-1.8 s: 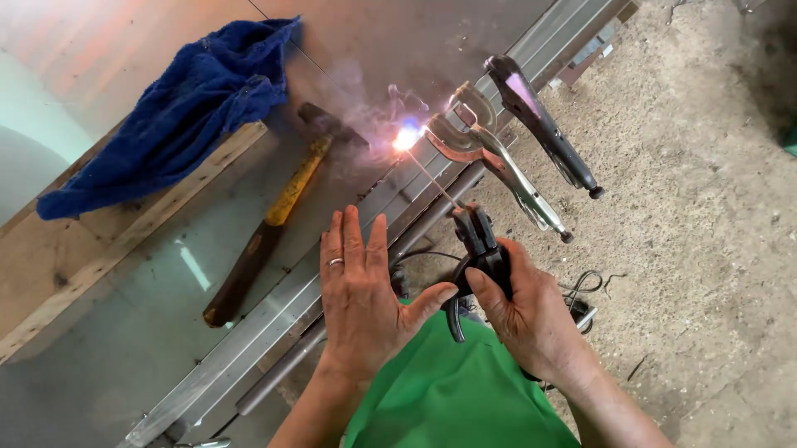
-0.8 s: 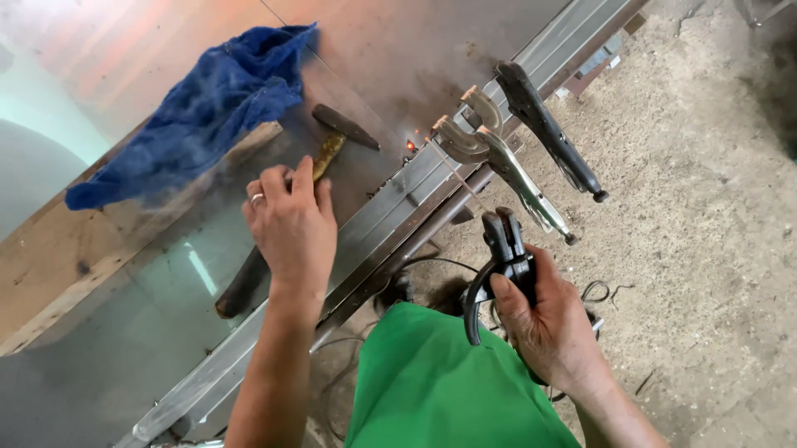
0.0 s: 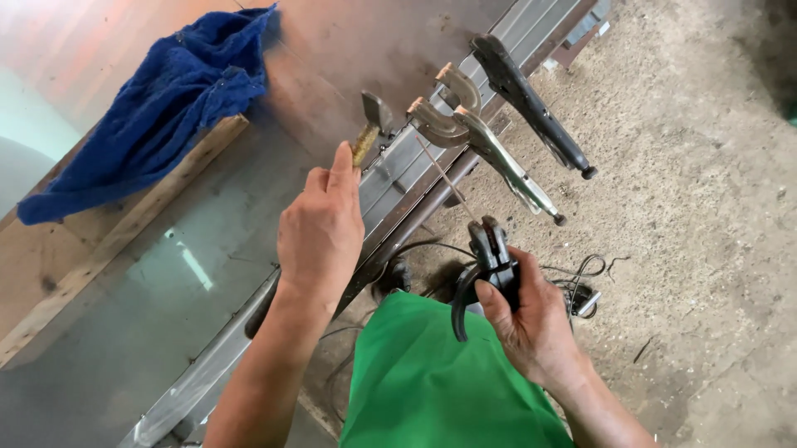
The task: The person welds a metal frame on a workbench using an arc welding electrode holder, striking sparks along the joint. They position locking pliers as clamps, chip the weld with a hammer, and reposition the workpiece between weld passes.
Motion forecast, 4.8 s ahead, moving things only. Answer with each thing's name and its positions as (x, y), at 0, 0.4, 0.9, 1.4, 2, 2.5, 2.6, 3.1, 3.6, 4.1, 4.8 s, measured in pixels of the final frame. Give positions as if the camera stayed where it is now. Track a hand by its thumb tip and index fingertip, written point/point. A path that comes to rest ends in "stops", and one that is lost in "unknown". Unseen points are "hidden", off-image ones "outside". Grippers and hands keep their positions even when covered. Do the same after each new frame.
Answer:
black electrode holder with welding rod: (498, 270) (482, 262) (478, 262) (475, 264) (475, 265) (474, 265) (473, 265) (471, 265) (517, 268) (543, 237) (558, 188)
hammer with yellow and black handle: (331, 199) (331, 200) (331, 200) (332, 199) (331, 199) (330, 201) (331, 200) (332, 201) (343, 206) (348, 199) (359, 196)
left hand: (354, 177)/(342, 146) (355, 184)/(343, 145) (356, 185)/(343, 144) (358, 181)/(344, 145) (358, 182)/(344, 146) (356, 185)/(343, 148) (355, 184)/(344, 148) (355, 183)/(342, 149) (366, 184)/(352, 152) (378, 175)/(365, 143) (378, 172)/(367, 137)
right hand: (482, 289)/(497, 255) (463, 280)/(482, 245) (458, 280)/(482, 244) (458, 282)/(478, 246) (458, 282)/(479, 245) (457, 281)/(479, 246) (457, 283)/(479, 247) (455, 283)/(472, 245) (499, 286)/(517, 253) (525, 257)/(534, 227) (549, 194)/(541, 212)

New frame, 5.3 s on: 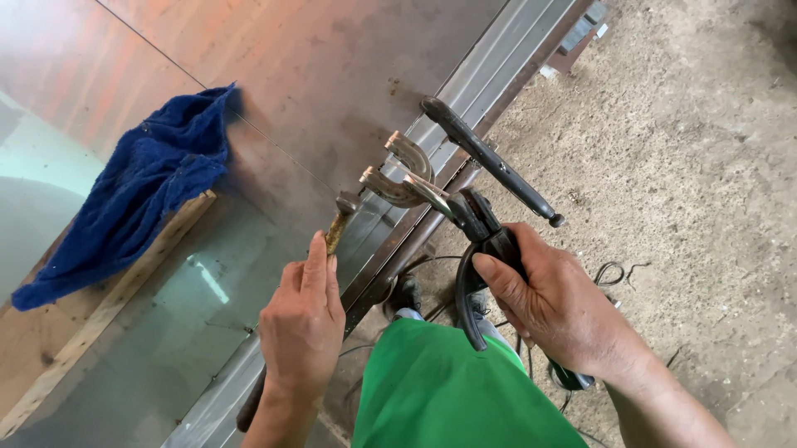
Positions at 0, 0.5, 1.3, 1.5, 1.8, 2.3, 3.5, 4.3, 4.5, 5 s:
black electrode holder with welding rod: (497, 249) (494, 246) (487, 249) (487, 250) (526, 272) (491, 257) (483, 250) (508, 233) (505, 234) (501, 230)
right hand: (477, 258)/(482, 257) (474, 256)/(481, 257) (465, 259)/(478, 256) (468, 261)/(479, 261) (518, 288)/(507, 279) (477, 275)/(484, 259) (471, 267)/(481, 255) (493, 245)/(502, 229) (492, 245)/(501, 225) (487, 240)/(495, 224)

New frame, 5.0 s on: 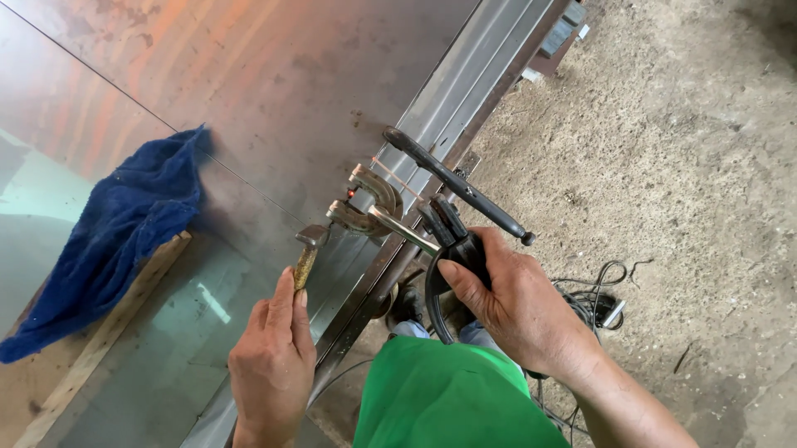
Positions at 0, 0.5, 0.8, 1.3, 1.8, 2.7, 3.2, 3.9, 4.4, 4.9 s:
black electrode holder with welding rod: (462, 254) (461, 256) (460, 256) (508, 270) (609, 298) (541, 212) (530, 184) (511, 193) stops
hammer with yellow and black handle: (281, 325) (284, 327) (283, 328) (286, 326) (262, 325) (328, 249) (347, 255) stops
left hand: (301, 298)/(288, 270) (300, 298)/(287, 269) (301, 298)/(286, 270) (301, 297)/(287, 269) (280, 291)/(269, 269) (360, 196)/(346, 179) (368, 197)/(348, 182) (369, 203)/(348, 184) stops
right hand: (446, 267)/(459, 247) (444, 271)/(457, 257) (446, 269)/(460, 253) (493, 292)/(489, 274) (596, 313)/(588, 290) (531, 228)/(533, 186) (524, 205)/(518, 166) (508, 212)/(508, 170) (506, 213)/(508, 169) (500, 210)/(502, 166)

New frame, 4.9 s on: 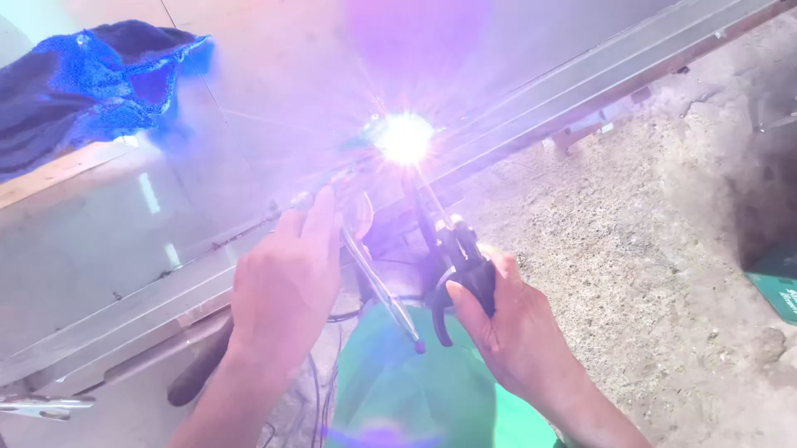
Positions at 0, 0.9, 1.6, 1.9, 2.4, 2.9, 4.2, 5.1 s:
black electrode holder with welding rod: (470, 274) (497, 276) (522, 277) (529, 284) (558, 277) (611, 263) (637, 223) (646, 246)
hammer with yellow and black handle: (296, 255) (296, 254) (308, 194) (311, 171) (252, 126) (247, 136) stops
left hand: (336, 225)/(327, 192) (336, 220)/(327, 193) (367, 167)/(365, 144) (375, 157)/(380, 134) (309, 113)/(311, 88) (376, 317)/(367, 307) (361, 300)/(392, 302) (470, 336)/(455, 334)
right hand: (455, 290)/(477, 249) (478, 295)/(500, 253) (506, 291)/(519, 258) (516, 293)/(530, 263) (541, 283)/(546, 263) (604, 267)/(601, 234) (640, 230)/(606, 194) (637, 272)/(635, 240)

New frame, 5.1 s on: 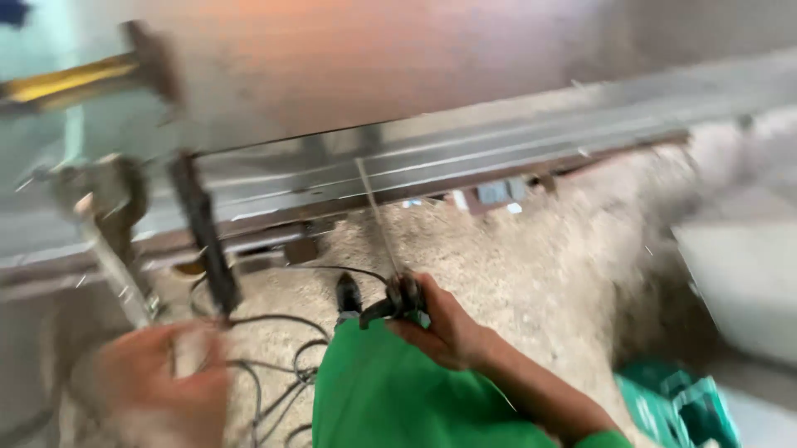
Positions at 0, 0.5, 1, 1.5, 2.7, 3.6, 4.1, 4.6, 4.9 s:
black electrode holder with welding rod: (406, 302) (217, 401) (81, 360) (123, 305) (191, 379) (263, 415) (249, 407) (251, 377) (255, 379)
silver U-jaw locking pliers: (112, 249) (112, 249) (112, 249) (157, 227) (142, 325) (339, 306) (313, 217) (312, 206) (308, 211)
left hand: (211, 346)/(194, 340) (296, 418)/(262, 379) (115, 358)/(119, 347) (145, 313)/(132, 319) (210, 381)/(205, 397) (289, 411)/(280, 408) (277, 393)/(266, 386) (276, 371)/(270, 370) (279, 373)/(272, 364)
right hand: (393, 324)/(398, 294) outside/(189, 415) (234, 248)/(209, 276) (197, 217)/(169, 257) (182, 371)/(190, 351) (339, 325)/(330, 308) (312, 240)/(313, 240) (303, 227)/(306, 213) (295, 217)/(310, 238)

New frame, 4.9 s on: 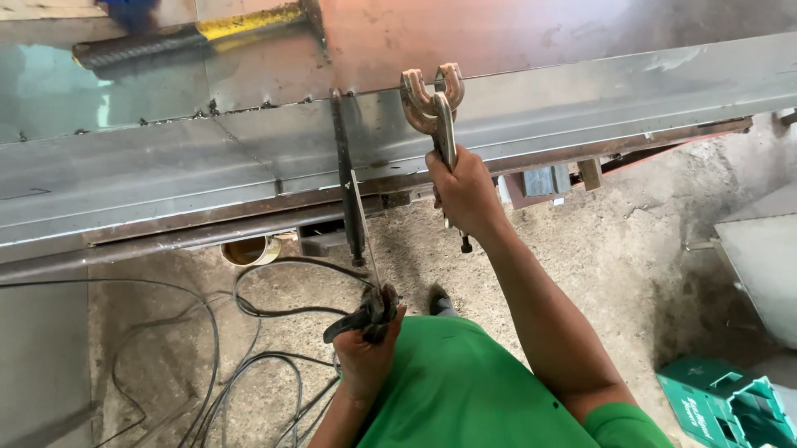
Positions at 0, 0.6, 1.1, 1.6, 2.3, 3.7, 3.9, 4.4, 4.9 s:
black electrode holder with welding rod: (376, 316) (378, 318) (415, 278) (497, 222) (432, 196) (428, 190) (428, 191) (474, 192) (479, 162)
left hand: (400, 311)/(391, 303) (402, 314)/(391, 303) (436, 298)/(425, 283) (435, 285)/(433, 271) (402, 220)/(399, 187) (399, 216)/(401, 182) (400, 217)/(401, 182) (432, 220)/(428, 174) (444, 186)/(449, 150)
right hand: (430, 153)/(439, 175) (430, 159)/(436, 178) (444, 291)/(449, 257) (494, 260)/(492, 236) (436, 244)/(454, 192) (432, 237)/(452, 183) (434, 242)/(453, 188) (471, 251)/(502, 195) (478, 223)/(506, 160)

